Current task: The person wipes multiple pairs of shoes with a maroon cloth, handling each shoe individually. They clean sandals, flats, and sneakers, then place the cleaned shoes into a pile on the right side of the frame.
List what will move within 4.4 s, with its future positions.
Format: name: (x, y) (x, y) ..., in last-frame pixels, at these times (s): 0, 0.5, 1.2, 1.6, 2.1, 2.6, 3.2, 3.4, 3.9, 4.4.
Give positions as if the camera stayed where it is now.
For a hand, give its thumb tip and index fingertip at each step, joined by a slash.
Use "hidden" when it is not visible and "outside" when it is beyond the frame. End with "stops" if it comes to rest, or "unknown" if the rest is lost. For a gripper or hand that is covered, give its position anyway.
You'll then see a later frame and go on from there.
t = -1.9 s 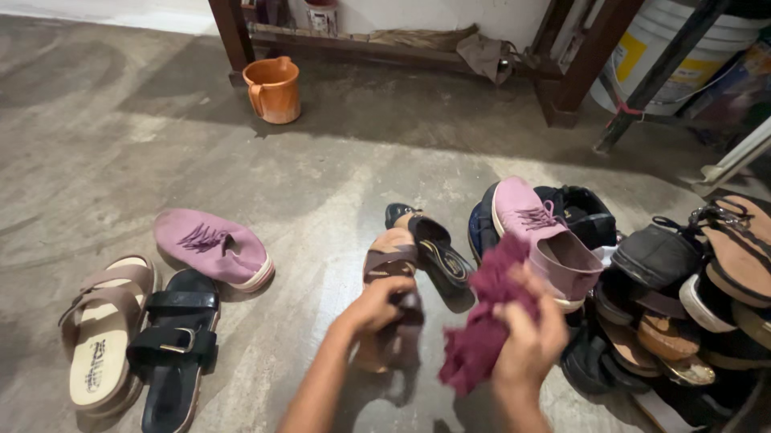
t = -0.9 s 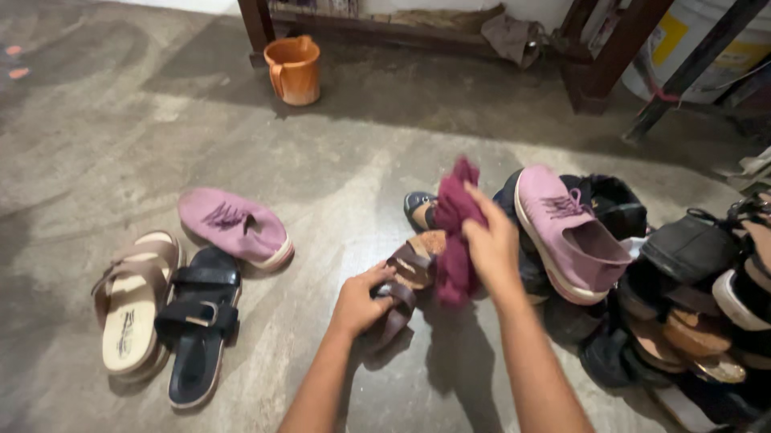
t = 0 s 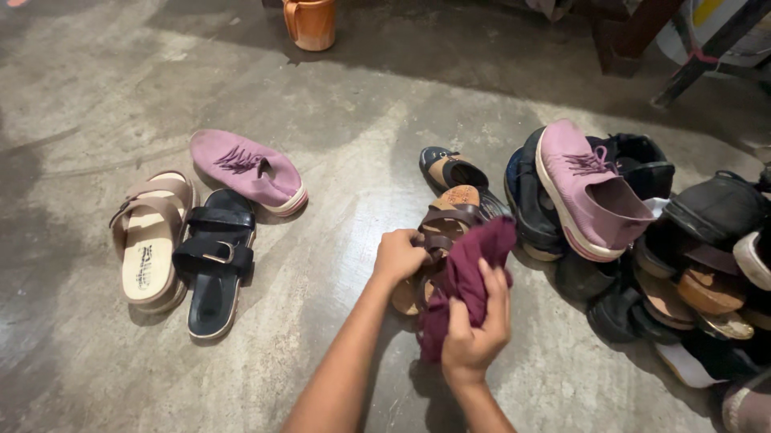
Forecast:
maroon cloth: (465, 283) (419, 268) (489, 268) (501, 272) (482, 332) (461, 344) (478, 342) (472, 321) (474, 311) (473, 306)
brown strap sandal with cork sole: (437, 241) (439, 222) (415, 180) stops
black buckle slide sandal: (217, 261) (217, 261) (217, 261) (231, 235) (426, 286) (454, 285) (470, 283) (468, 265) (466, 259) (468, 257)
left hand: (427, 256)/(422, 242) (412, 244)/(412, 238) (339, 175)/(318, 154) (264, 233)/(261, 236) (466, 275)/(451, 269) (454, 278)/(432, 241) (467, 260)/(468, 240) (455, 268)/(465, 242) (453, 257)/(464, 238) (451, 263)/(463, 236)
right hand: (460, 304)/(482, 267) (397, 325)/(405, 283) (515, 253)/(511, 227) (523, 258)/(522, 232) (499, 313)/(499, 287) (449, 393)/(449, 354) (455, 388)/(469, 345) (447, 356)/(465, 314) (452, 346)/(464, 304) (454, 343)/(462, 302)

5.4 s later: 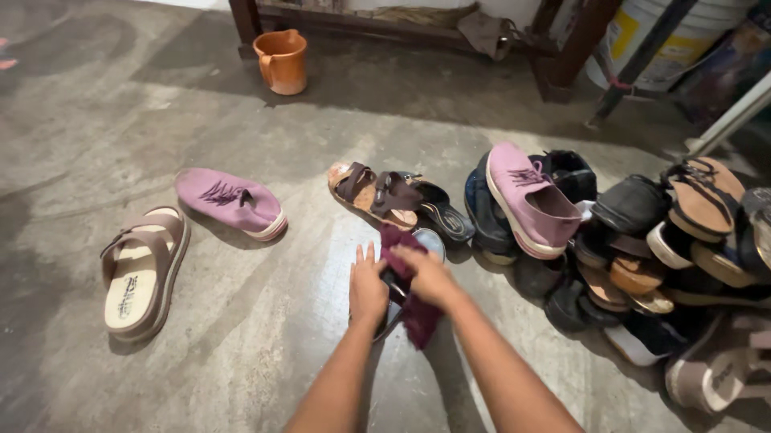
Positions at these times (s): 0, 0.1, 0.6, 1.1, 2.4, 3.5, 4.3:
maroon cloth: (412, 283) (408, 267) (490, 348) (428, 270) (490, 304) (401, 248) (457, 297)
black buckle slide sandal: (396, 284) (397, 276) (412, 287) (403, 291) (432, 184) stops
pink lace-up sneaker: (231, 202) (231, 202) (231, 202) (231, 202) (236, 205) (389, 282) (406, 286)
left hand: (376, 279)/(389, 257) (377, 277)/(386, 257) (383, 277)/(390, 254) (376, 274)/(378, 250) (271, 220)/(261, 203) (425, 345)/(431, 304) (411, 320)/(413, 307)
right hand: (416, 274)/(393, 240) (416, 289)/(392, 251) (511, 346)/(475, 319) (442, 298)/(423, 265) (503, 325)/(492, 290) (393, 237)/(388, 210) (456, 314)/(460, 289)

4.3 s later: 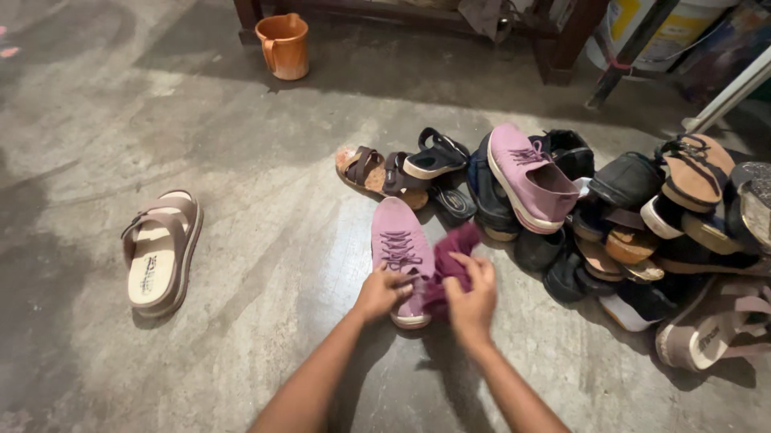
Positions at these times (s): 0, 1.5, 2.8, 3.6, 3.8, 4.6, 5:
maroon cloth: (452, 265) (474, 249) (375, 333) (387, 342) (377, 302) (403, 260) (404, 310)
pink lace-up sneaker: (402, 257) (459, 199) stops
beige slide sandal with cream footbed: (161, 251) (162, 242) (361, 262) (367, 259) (372, 263) (361, 267) (361, 253)
left hand: (408, 290)/(409, 279) (156, 236)/(163, 211) (373, 244)/(379, 236) (383, 248)/(387, 233) (372, 264)/(380, 234) (346, 257)/(346, 239) (330, 252)/(334, 236)
right hand: (451, 281)/(455, 258) (483, 252)/(497, 220) (360, 271)/(358, 248) (362, 278)/(364, 249) (374, 334)/(377, 303) (401, 277)/(412, 251) (424, 322)/(423, 298)

